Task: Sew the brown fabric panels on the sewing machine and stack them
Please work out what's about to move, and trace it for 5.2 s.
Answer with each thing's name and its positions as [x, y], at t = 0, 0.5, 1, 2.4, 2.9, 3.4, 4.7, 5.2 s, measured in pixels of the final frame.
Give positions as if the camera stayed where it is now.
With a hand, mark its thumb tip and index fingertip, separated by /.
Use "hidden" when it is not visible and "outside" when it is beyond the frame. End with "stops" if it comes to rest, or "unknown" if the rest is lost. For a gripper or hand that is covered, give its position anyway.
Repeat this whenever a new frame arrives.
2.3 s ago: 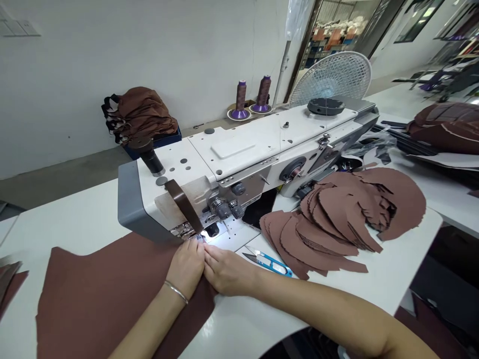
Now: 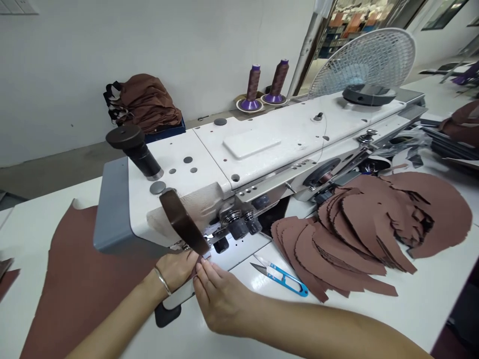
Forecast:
large brown fabric panel: [86, 284] [86, 286] [76, 282] hidden hidden hidden hidden hidden
small curved gray-backed fabric piece: hidden hidden hidden hidden hidden outside [162, 292] [178, 276]
right hand: [200, 298]/[193, 277] [198, 298]/[190, 270] [198, 297]/[189, 271] [381, 260]/[361, 246] [468, 262]/[436, 247] outside [193, 344]/[185, 335] [203, 313]/[199, 308]

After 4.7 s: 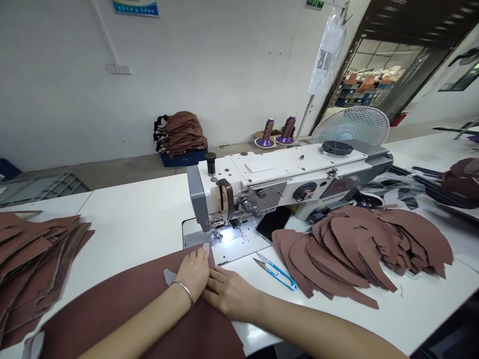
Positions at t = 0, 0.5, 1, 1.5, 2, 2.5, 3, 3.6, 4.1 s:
large brown fabric panel: [135, 314] [157, 292] [160, 285] [160, 285] [163, 280] [165, 279] [167, 273] [163, 263] [155, 251]
small curved gray-backed fabric piece: [187, 262] [200, 254] [200, 250] [205, 253] [214, 243] [216, 241] [215, 243] [214, 241] [217, 237]
left hand: [200, 263]/[207, 252] [212, 250]/[216, 242] [214, 248]/[218, 245] [214, 252]/[218, 251] [215, 253]/[219, 253] [215, 250]/[219, 248] [205, 246]/[215, 245] [205, 242]/[214, 243] [216, 241]/[219, 243]
right hand: [207, 296]/[201, 291] [216, 278]/[213, 276] [217, 276]/[213, 272] [219, 278]/[216, 275] [221, 269]/[217, 267] [221, 267]/[217, 264] [223, 264]/[220, 264] [222, 264]/[219, 260] [220, 262]/[216, 253]

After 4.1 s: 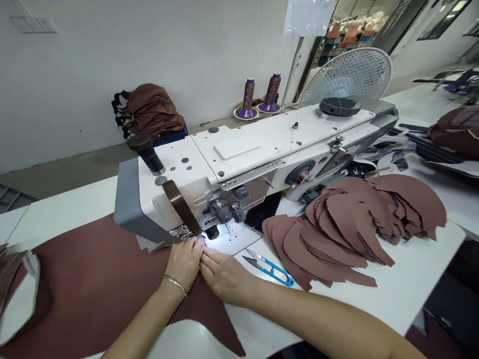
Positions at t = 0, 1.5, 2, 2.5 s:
large brown fabric panel: [109, 284] [106, 253] [107, 248] [104, 251]
left hand: [196, 246]/[201, 246] [185, 245]/[189, 242] [183, 244]/[184, 245] [184, 243]/[187, 242]
right hand: [203, 274]/[197, 262] [195, 277]/[190, 265] [193, 269]/[188, 258] [194, 274]/[189, 261]

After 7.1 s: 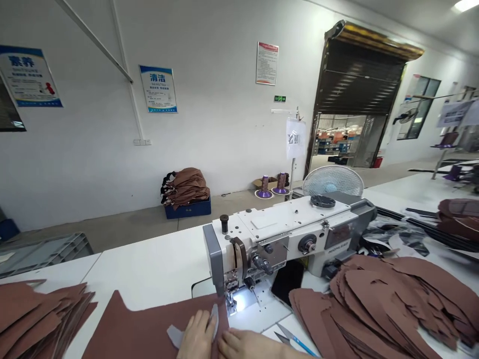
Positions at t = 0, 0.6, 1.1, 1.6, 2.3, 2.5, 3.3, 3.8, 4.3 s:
large brown fabric panel: [146, 334] outside outside outside outside outside [175, 345] [170, 338] [169, 319]
small curved gray-backed fabric piece: [196, 333] [211, 327] [216, 321] [216, 319] [218, 328] [219, 326] [221, 311] [230, 304] [231, 302]
left hand: [203, 328]/[217, 314] [220, 326]/[230, 313] [223, 318]/[232, 308] [225, 318]/[233, 308] [229, 324]/[233, 313] [228, 319]/[234, 309] [227, 313]/[231, 308] [231, 314]/[233, 313] [234, 317]/[237, 315]
right hand: [223, 355]/[223, 351] [242, 358]/[234, 351] outside/[240, 356] outside/[240, 354] [250, 358]/[243, 351] [247, 351]/[241, 347] [244, 344]/[237, 334] [243, 343]/[235, 331] [242, 343]/[233, 329]

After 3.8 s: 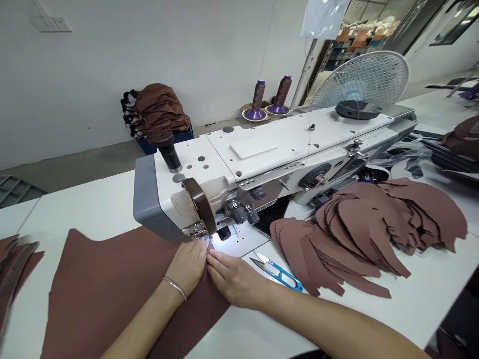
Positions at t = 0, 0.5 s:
large brown fabric panel: [120, 294] [115, 278]

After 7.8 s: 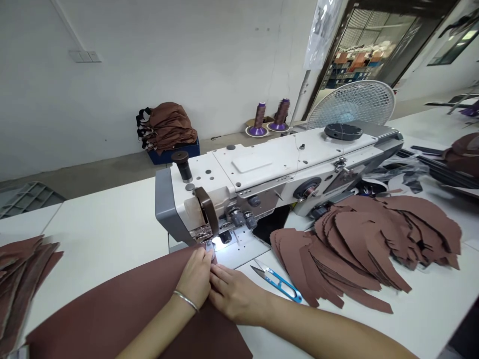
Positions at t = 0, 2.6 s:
large brown fabric panel: [135, 314] [136, 292]
left hand: [206, 269]/[215, 258] [202, 256]/[207, 252]
right hand: [211, 298]/[206, 288] [214, 282]/[211, 281]

